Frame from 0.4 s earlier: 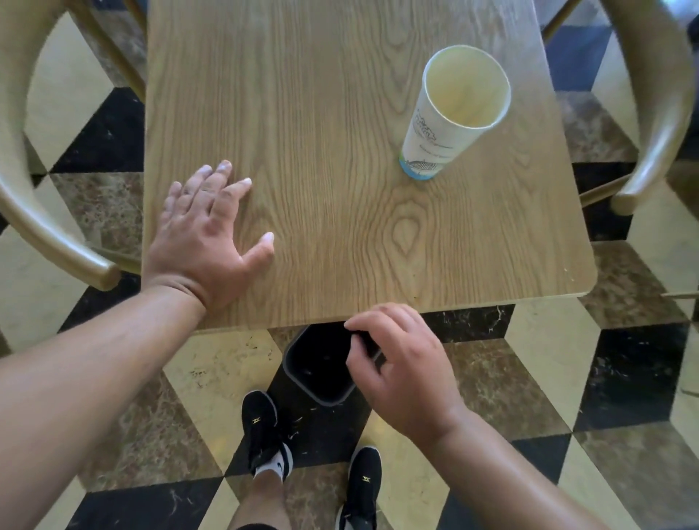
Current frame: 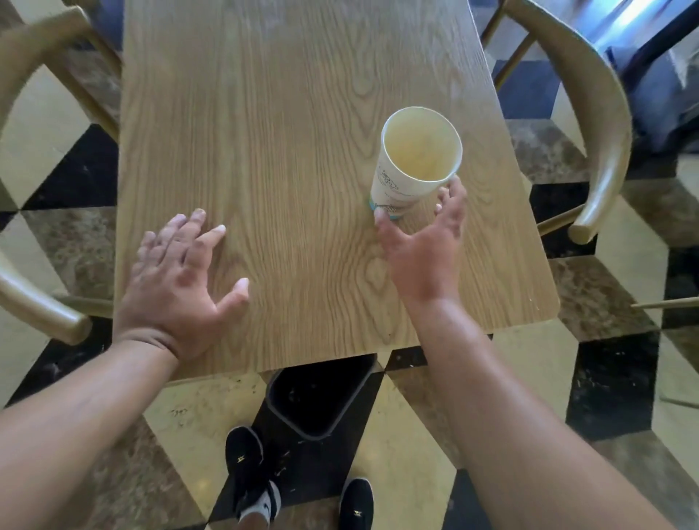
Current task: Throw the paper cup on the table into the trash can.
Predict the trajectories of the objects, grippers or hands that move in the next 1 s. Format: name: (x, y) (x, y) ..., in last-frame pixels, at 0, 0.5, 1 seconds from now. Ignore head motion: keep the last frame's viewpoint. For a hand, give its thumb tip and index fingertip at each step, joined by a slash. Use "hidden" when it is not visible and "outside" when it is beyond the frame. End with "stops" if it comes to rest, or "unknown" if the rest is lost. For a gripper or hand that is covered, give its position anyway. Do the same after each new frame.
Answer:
white paper cup: (413, 163) (307, 303) (315, 415)
right hand: (379, 213)/(447, 181) (282, 341)/(312, 277) (331, 443)/(335, 376)

